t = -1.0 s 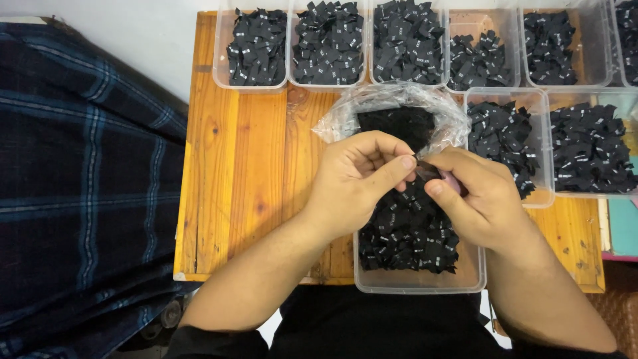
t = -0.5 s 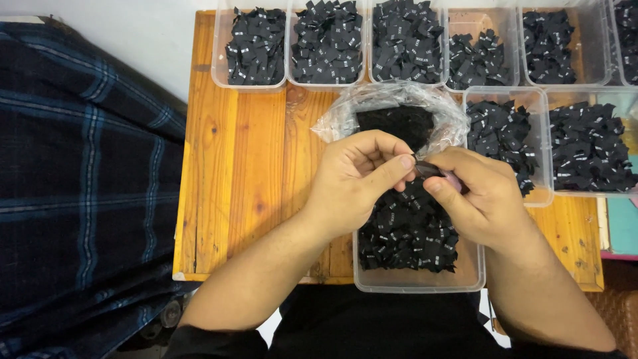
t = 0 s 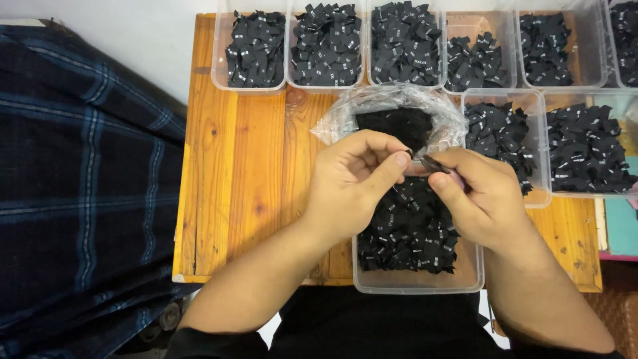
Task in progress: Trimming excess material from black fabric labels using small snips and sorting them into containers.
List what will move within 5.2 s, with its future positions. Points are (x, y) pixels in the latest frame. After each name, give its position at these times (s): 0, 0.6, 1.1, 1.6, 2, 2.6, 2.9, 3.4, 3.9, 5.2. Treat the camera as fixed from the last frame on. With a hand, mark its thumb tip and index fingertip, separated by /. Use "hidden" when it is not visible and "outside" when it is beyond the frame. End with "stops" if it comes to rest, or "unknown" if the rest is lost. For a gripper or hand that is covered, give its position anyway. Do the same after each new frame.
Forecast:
pink-handled thread snips: (447, 172) (440, 172) (441, 173) (442, 175) (440, 172) (440, 172) (441, 173) (449, 154) (466, 157) (468, 168)
small black fabric label: (410, 153) (412, 157) (414, 158) (414, 158) (413, 157) (414, 158) (415, 160) (414, 152) (411, 151) (424, 166)
left hand: (406, 159)/(406, 157) (409, 161)/(410, 160) (411, 162)/(412, 161) (412, 162)/(412, 162) (410, 160)/(411, 162) (413, 163)/(414, 162) (412, 164)/(414, 165) (408, 159)/(413, 149) (400, 154)/(413, 142) (419, 172)/(416, 163)
right hand: (437, 177)/(429, 161) (430, 177)/(421, 163) (430, 175)/(419, 165) (430, 175)/(421, 167) (428, 172)/(419, 167) (430, 175)/(419, 163) (429, 176)/(418, 166) (446, 160)/(430, 157) (443, 159)/(441, 144) (431, 172)/(434, 163)

